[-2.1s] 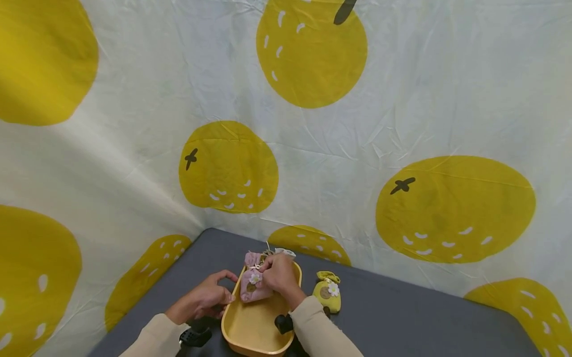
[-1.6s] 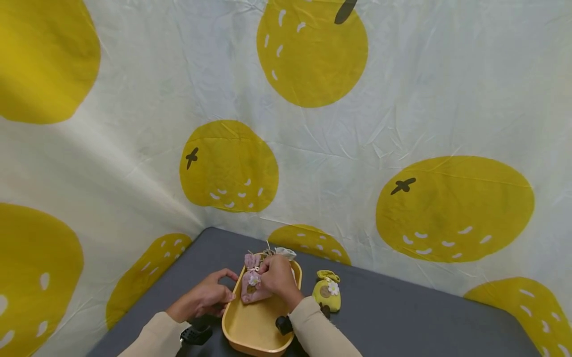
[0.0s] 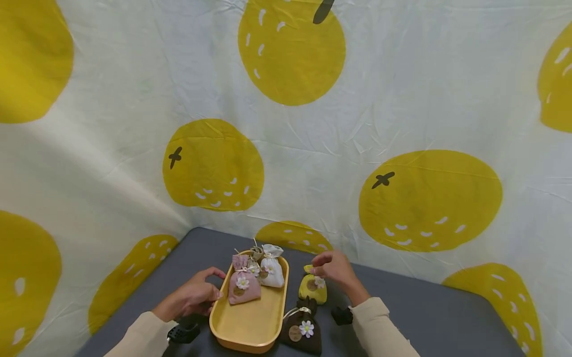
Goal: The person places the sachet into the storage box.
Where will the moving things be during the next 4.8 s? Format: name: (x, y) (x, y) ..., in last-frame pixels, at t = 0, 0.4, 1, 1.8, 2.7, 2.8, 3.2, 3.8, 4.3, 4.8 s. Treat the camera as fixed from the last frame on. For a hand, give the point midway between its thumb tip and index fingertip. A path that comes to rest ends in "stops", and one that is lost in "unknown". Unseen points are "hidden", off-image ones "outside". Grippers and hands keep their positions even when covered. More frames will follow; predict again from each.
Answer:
yellow sachet: (313, 287) (313, 287) (312, 286) (311, 285) (313, 280) (315, 278) (317, 271) (315, 268) (305, 265) (293, 264)
right hand: (317, 270) (334, 286) (327, 287) (326, 285) (325, 283) (327, 281) (329, 275) (328, 271) (319, 268) (307, 268)

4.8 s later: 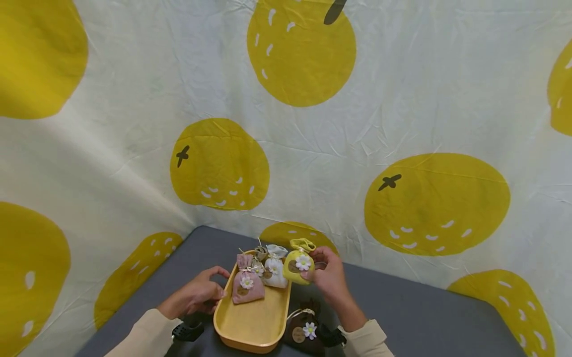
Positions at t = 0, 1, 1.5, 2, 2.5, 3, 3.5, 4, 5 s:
yellow sachet: (299, 265) (276, 272) (272, 280) (268, 285) (266, 285) (266, 282) stops
right hand: (312, 269) (291, 278) (285, 284) (282, 286) (280, 287) (278, 286) (286, 290) (288, 292) (322, 322)

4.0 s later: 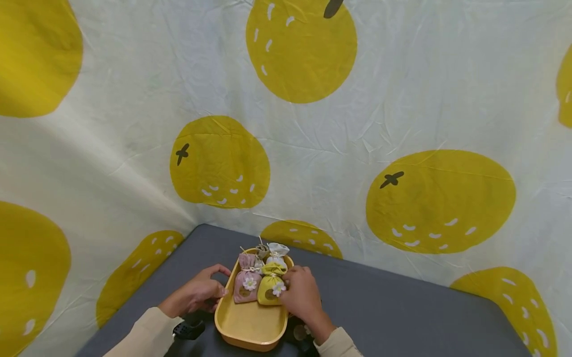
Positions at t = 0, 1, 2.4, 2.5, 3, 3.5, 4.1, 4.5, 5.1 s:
dark brown sachet: (299, 331) (307, 325) (310, 315) (310, 313) (304, 307) (288, 308) (268, 307) (256, 308) (245, 309)
right hand: (289, 290) (323, 321) (328, 321) (329, 320) (321, 312) (306, 309) (288, 308) (276, 309) (264, 314)

